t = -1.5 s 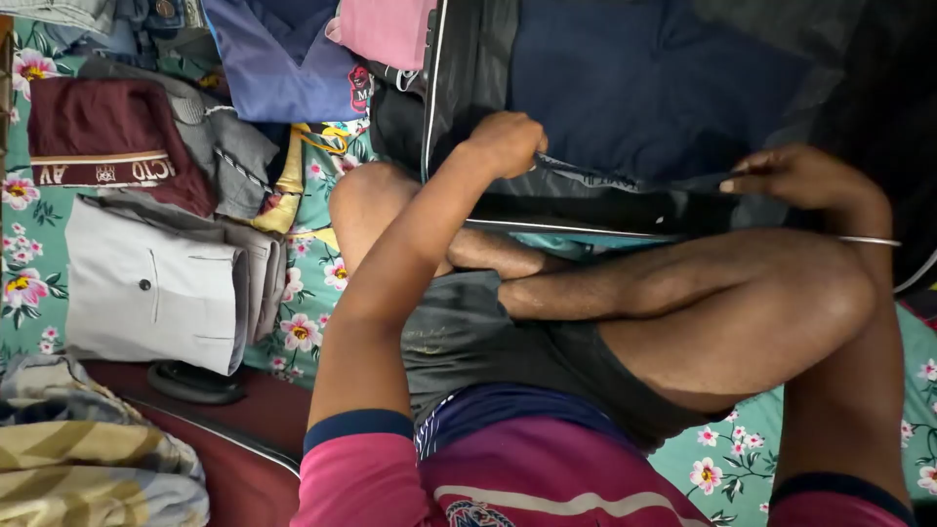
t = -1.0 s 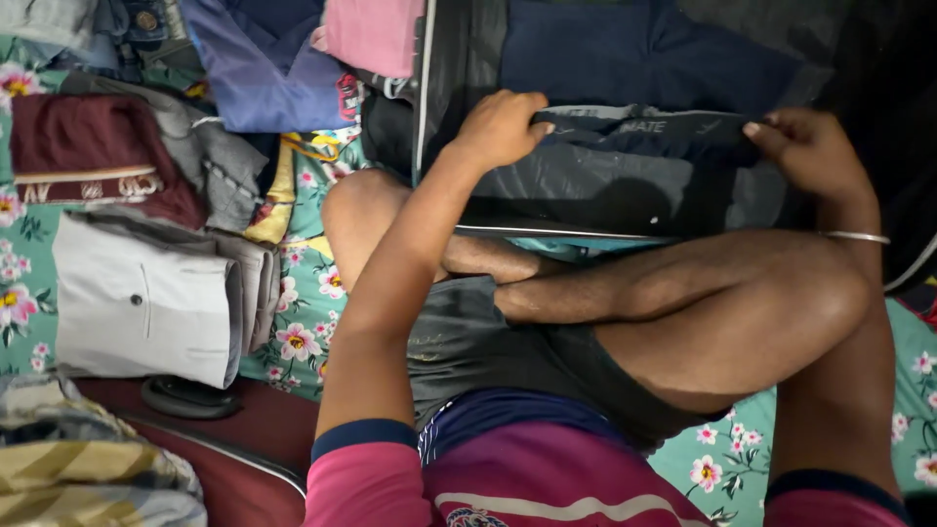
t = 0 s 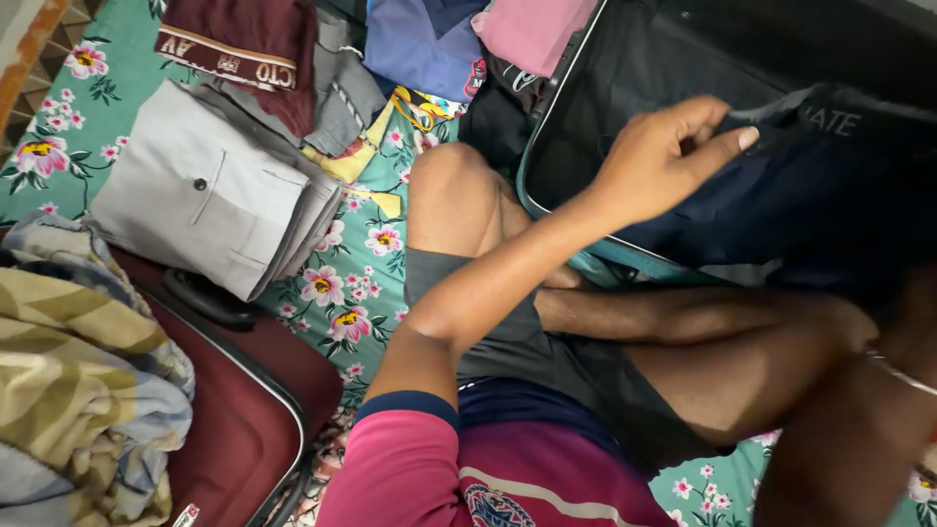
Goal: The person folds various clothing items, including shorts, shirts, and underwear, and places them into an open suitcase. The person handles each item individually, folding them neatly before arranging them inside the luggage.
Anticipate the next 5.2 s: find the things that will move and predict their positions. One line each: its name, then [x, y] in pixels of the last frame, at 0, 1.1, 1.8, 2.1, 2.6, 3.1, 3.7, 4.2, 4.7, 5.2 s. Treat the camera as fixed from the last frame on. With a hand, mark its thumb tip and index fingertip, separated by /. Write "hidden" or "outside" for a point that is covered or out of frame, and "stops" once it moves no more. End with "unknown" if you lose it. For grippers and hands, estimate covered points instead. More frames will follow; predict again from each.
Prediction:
navy boxer briefs with grey lettered waistband: [798, 183] [680, 212] [743, 201] [781, 170] [769, 157] [745, 156] [756, 176] [679, 139] [568, 135] [548, 134]
left hand: [749, 137]/[713, 143] [713, 260]/[699, 242] [687, 195]/[669, 156] [706, 176]/[683, 83] [742, 141]/[727, 118] [732, 157]/[713, 70] [742, 166]/[736, 128] [584, 77]/[572, 86] [488, 108]/[492, 105] [484, 114]/[495, 109]
right hand: [904, 227]/[901, 237] [717, 254]/[728, 262] [817, 199]/[843, 183] [909, 139]/[915, 130] [825, 163]/[845, 131] [765, 171]/[785, 164] [710, 202]/[719, 176] [790, 156]/[808, 149] [665, 99]/[671, 94] [617, 148]/[622, 139]

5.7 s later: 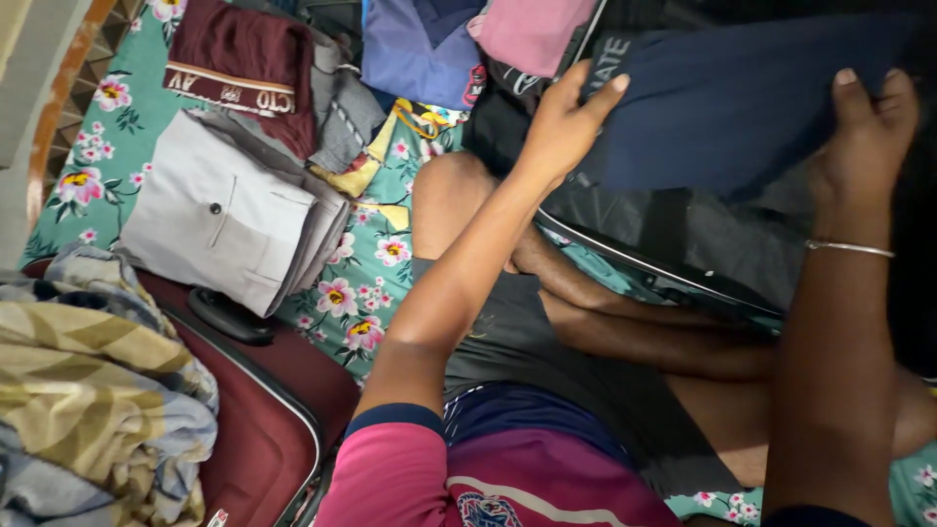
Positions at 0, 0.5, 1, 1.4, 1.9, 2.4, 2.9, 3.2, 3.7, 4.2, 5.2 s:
navy boxer briefs with grey lettered waistband: [732, 105] [689, 147] [695, 138] [685, 154] [686, 152] [686, 148] [700, 138] [700, 123] [699, 130] [699, 130] [702, 139]
left hand: [621, 85]/[618, 77] [620, 107]/[605, 92] [604, 103]/[595, 83] [603, 131]/[586, 102] [608, 129]/[587, 101] [601, 127]/[591, 103] [620, 128]/[610, 86] [636, 190]/[670, 132] [594, 175]/[636, 136] [620, 191]/[641, 141] [617, 186]/[635, 151]
right hand: [835, 93]/[850, 83] [749, 146]/[791, 135] [772, 137]/[796, 116] [737, 176]/[788, 156] [735, 173]/[771, 155] [749, 160]/[773, 139] [757, 160]/[804, 133] [659, 180]/[685, 126] [696, 202]/[739, 140] [661, 203]/[681, 143] [741, 201]/[761, 155]

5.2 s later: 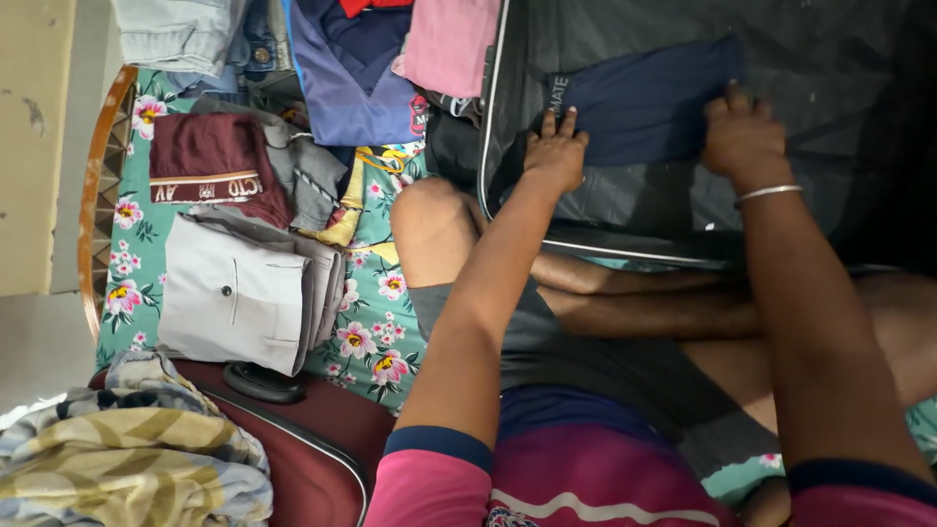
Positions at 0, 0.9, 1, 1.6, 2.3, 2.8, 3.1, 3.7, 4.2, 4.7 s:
navy boxer briefs with grey lettered waistband: [644, 105] [653, 113] [652, 112] [649, 115] [651, 118] [645, 121] [642, 120] [660, 119] stops
left hand: [575, 173]/[585, 135] [582, 175]/[582, 136] [582, 175]/[582, 137] [581, 143]/[553, 112] [573, 138]/[549, 130] [569, 111]/[555, 112] [587, 110]/[584, 111] [629, 140]/[634, 127] [613, 132]/[601, 131] [610, 140]/[598, 138]
right hand: [708, 151]/[714, 101] [734, 141]/[744, 135] [745, 135]/[752, 129] [704, 148]/[749, 140] [705, 151]/[743, 132] [701, 155]/[735, 124] [683, 126]/[717, 91] [659, 127]/[664, 123] [698, 127]/[711, 111] [702, 114]/[735, 78]

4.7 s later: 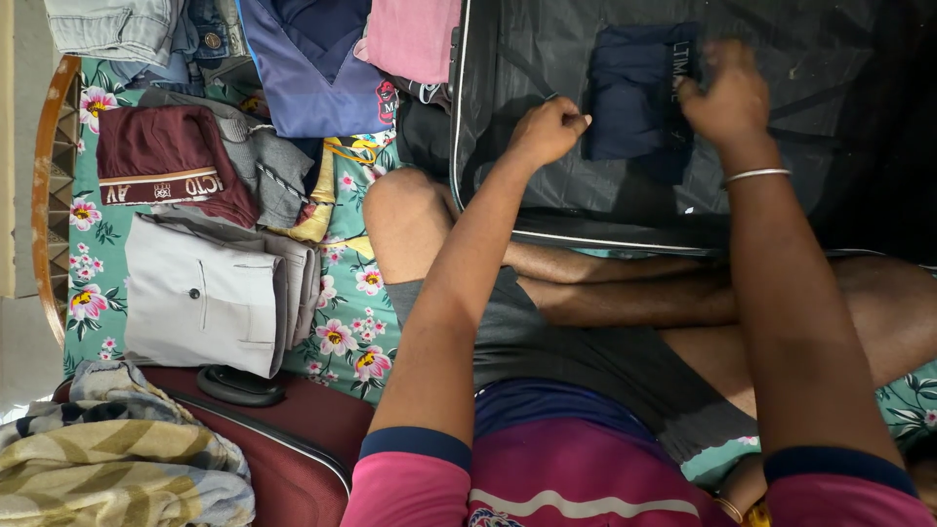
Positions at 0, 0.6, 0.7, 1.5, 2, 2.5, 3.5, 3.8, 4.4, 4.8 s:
navy boxer briefs with grey lettered waistband: [640, 95] [640, 95] [640, 95] [623, 102] [622, 102] [629, 102] [628, 101] [630, 92] [628, 50] [510, 25]
left hand: [589, 117]/[576, 116] [589, 125]/[576, 123] [590, 126]/[577, 121] [598, 164]/[589, 135] [586, 153]/[598, 126] [591, 160]/[602, 130] [577, 117]/[568, 95] [589, 96]/[564, 69] [601, 51]/[605, 42] [438, 30]/[480, 26]
right hand: [682, 87]/[714, 49] [598, 154]/[616, 92] [597, 153]/[616, 92] [614, 66]/[630, 41] [620, 52]/[624, 44] [629, 36]/[632, 32] [643, 84]/[682, 59] [649, 66]/[680, 27] [664, 18]/outside [677, 8]/[673, 12]

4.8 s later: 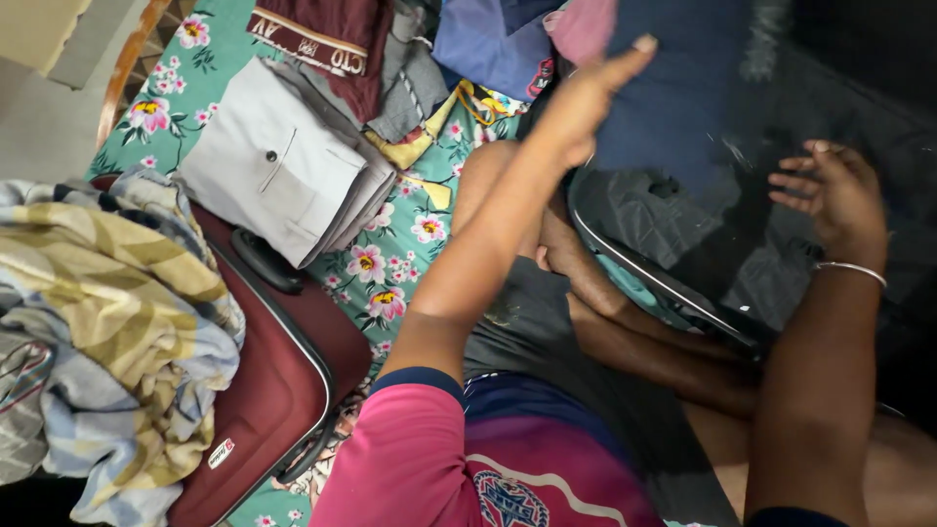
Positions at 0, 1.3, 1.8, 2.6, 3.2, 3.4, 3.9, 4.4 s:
navy boxer briefs with grey lettered waistband: [688, 81] [334, 56] [322, 60] [313, 43] stops
left hand: [644, 49]/[669, 67] [271, 30]/[293, 31] [294, 52]/[245, 69] [481, 97]/[477, 91] [493, 81]/[485, 83] [489, 73]/[483, 73] [492, 70]/[489, 80] [486, 64]/[483, 76]
right hand: [817, 146]/[808, 148] [754, 181]/[759, 181] [760, 182]/[767, 181] [764, 182]/[780, 174] [757, 183]/[776, 177] stops

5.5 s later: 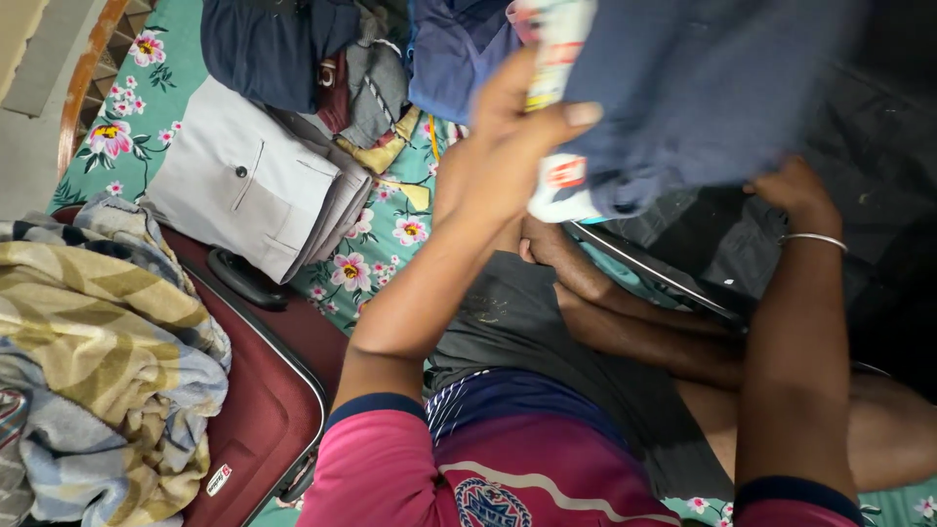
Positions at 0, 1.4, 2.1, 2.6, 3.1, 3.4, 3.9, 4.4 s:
blue jersey with pink badge: [457, 59] [457, 59] [457, 59] [457, 59] [469, 55] [469, 44] [439, 49] [178, 159]
white garment with colourful print: [559, 95] [654, 169] [662, 166] [755, 131] [664, 186] stops
navy t-shirt: [703, 95] [846, 121] [755, 61] stops
black t-shirt with white lettering: hidden [707, 114] [699, 118] [842, 132] [759, 138] [761, 125] [762, 130] hidden
left hand: [580, 122]/[576, 78] [604, 207]/[615, 178] [640, 195]/[649, 186] [735, 106]/[746, 104] [447, 78]/[441, 104] [461, 56]/[449, 53] [364, 33]/[342, 24] [195, 208]/[199, 177]
right hand: [739, 159]/[756, 149] outside [713, 160]/[729, 161] [914, 101]/[901, 117] [851, 111]/[854, 116] [821, 113]/[820, 113] [789, 114]/[785, 111] unknown

